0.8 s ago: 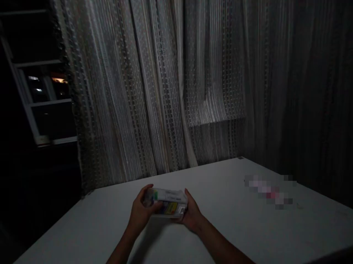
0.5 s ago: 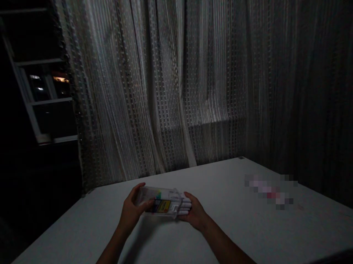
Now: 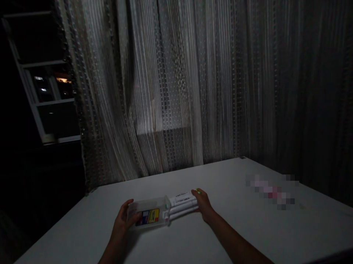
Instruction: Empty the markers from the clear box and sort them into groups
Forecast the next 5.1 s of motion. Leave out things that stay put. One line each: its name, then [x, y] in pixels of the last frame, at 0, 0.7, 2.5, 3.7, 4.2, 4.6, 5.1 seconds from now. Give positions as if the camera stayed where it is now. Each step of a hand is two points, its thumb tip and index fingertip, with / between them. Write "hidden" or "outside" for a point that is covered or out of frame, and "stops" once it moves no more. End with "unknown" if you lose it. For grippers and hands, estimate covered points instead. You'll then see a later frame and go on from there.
clear plastic marker box: [148, 215] [133, 226] [129, 195] stops
white marker with pink cap: hidden [190, 238] hidden [161, 223] [157, 229] [156, 232] [156, 236]
white marker with turquoise cap: hidden [187, 230] hidden [167, 228] [164, 233] [163, 238] [162, 242]
white marker with purple cap: hidden hidden hidden hidden hidden [165, 212] [165, 224]
white marker with black cap: hidden [176, 224] hidden [170, 221] [170, 222] [170, 230] [171, 236]
white marker with light blue cap: hidden hidden hidden [190, 210] [195, 217] [195, 217] [195, 220]
white marker with red cap: hidden hidden hidden [194, 215] [199, 218] [199, 218] [200, 222]
left hand: [140, 209]/[133, 200] [127, 233]/[119, 221] [188, 247]/[185, 212] [166, 197]/[164, 192] [164, 200]/[166, 198] [166, 201]/[167, 205] [169, 205]/[168, 195]

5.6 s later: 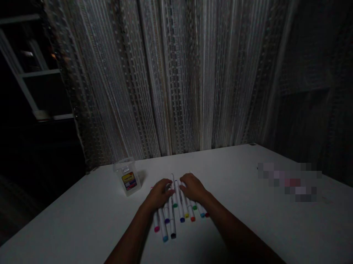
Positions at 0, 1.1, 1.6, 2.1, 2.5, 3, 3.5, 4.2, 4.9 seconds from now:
white marker with turquoise cap: [163, 223] [158, 225] [158, 225] [158, 224] [157, 225] [158, 224] [159, 223] [161, 214] [157, 216]
white marker with purple cap: [166, 208] [164, 208] [165, 207] [165, 206] [165, 202] [166, 202] [166, 200] [165, 201] [164, 204]
white marker with black cap: [172, 218] [169, 220] [170, 218] [170, 218] [170, 219] [170, 211] [170, 205] [170, 205] [167, 210]
white marker with sea-green cap: [174, 191] [174, 208] [174, 193] [174, 192] [174, 192] [174, 192] [174, 192] [174, 192] [172, 198]
left hand: [173, 190]/[173, 182] [174, 191]/[172, 178] [169, 185]/[168, 177] [165, 195]/[165, 186] [171, 196]/[170, 181] [169, 187]/[168, 179] [167, 186]/[166, 180] [169, 190]/[167, 179] [174, 194]/[174, 187]
right hand: [181, 186]/[179, 181] [180, 184]/[179, 176] [185, 179]/[185, 174] [190, 180]/[191, 177] [187, 180]/[188, 176] [186, 183]/[186, 176] [184, 184]/[184, 176] [181, 186]/[182, 178] [182, 186]/[181, 177]

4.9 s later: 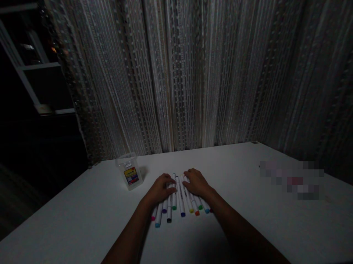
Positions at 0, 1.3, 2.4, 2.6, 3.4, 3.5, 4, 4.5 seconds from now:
white marker with purple cap: [165, 199] [166, 202] stops
white marker with sea-green cap: [174, 194] [175, 190] [174, 192] [176, 192] [176, 200] [176, 200] [175, 195] [174, 193]
left hand: [176, 189]/[176, 183] [173, 185]/[172, 176] [177, 189]/[177, 183] [178, 190]/[177, 179] [180, 196]/[178, 178] [180, 196]/[179, 180] [175, 187]/[173, 175] [168, 186]/[168, 177]
right hand: [184, 182]/[183, 173] [197, 174]/[197, 173] [192, 176]/[193, 173] [184, 181]/[187, 173] [182, 187]/[183, 174] [183, 187]/[183, 174] [181, 181]/[183, 174] [182, 183]/[183, 175]

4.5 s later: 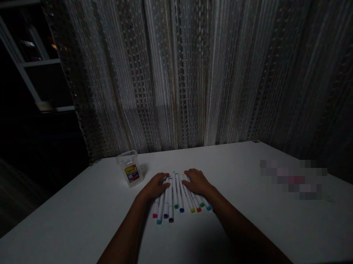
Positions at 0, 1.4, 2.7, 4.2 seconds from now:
left hand: [169, 184]/[168, 174] [176, 186]/[176, 176] [169, 179]/[170, 173] [178, 189]/[177, 179]
right hand: [183, 181]/[184, 173] [183, 181]/[183, 173] [186, 177]/[186, 171] [200, 173]/[198, 171]

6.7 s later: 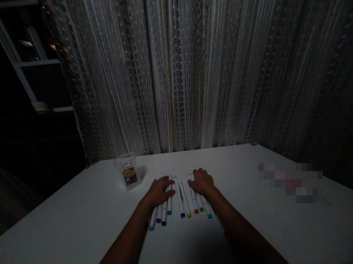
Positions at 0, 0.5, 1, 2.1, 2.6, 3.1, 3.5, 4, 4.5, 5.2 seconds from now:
white marker with orange cap: [193, 196] [194, 196] [194, 199] [188, 189] [189, 189] [192, 193] [192, 197] [191, 195] [197, 190] [200, 191]
white marker with green cap: [198, 197] [198, 198] [198, 198] [192, 187] [192, 187] [194, 189] [198, 202] [197, 200] [204, 197] [208, 200]
white marker with light blue cap: [205, 205] [206, 206] [206, 205] [198, 199] [200, 200] [205, 203] [205, 205] [203, 201] [210, 200] hidden
white marker with red cap: [218, 221] [218, 221] [218, 221] hidden [207, 208] [208, 207] [209, 207] [210, 207] hidden hidden
white marker with yellow cap: hidden hidden hidden [207, 186] [211, 188] [214, 191] [216, 187] [207, 191] hidden hidden
right hand: [189, 180]/[194, 174] [187, 181]/[187, 173] [187, 180]/[187, 176] [184, 178]/[186, 168] [186, 179]/[187, 172] [187, 181]/[186, 173] [186, 179]/[185, 174] [199, 178]/[202, 175] [192, 185]/[196, 172] [192, 181]/[193, 168]

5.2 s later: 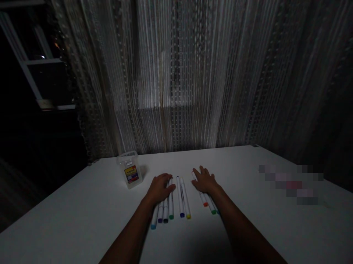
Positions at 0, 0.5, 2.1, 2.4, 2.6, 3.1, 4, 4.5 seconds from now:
white marker with dark blue cap: [180, 197] [182, 194] [190, 183] [189, 183] [188, 184] [184, 179] [184, 181] [187, 180]
white marker with yellow cap: [185, 199] [186, 201] [201, 201] [199, 197] [192, 190] [192, 186] [190, 181] hidden
white marker with orange cap: [200, 191] hidden [206, 201] [207, 202] [207, 202] [207, 202] hidden hidden
right hand: [193, 180]/[194, 168] [179, 186]/[180, 175] [185, 188]/[191, 177] [194, 179]/[193, 176] [189, 175]/[192, 173] [186, 179]/[189, 176] [188, 177]/[190, 174] [187, 180]/[189, 178]

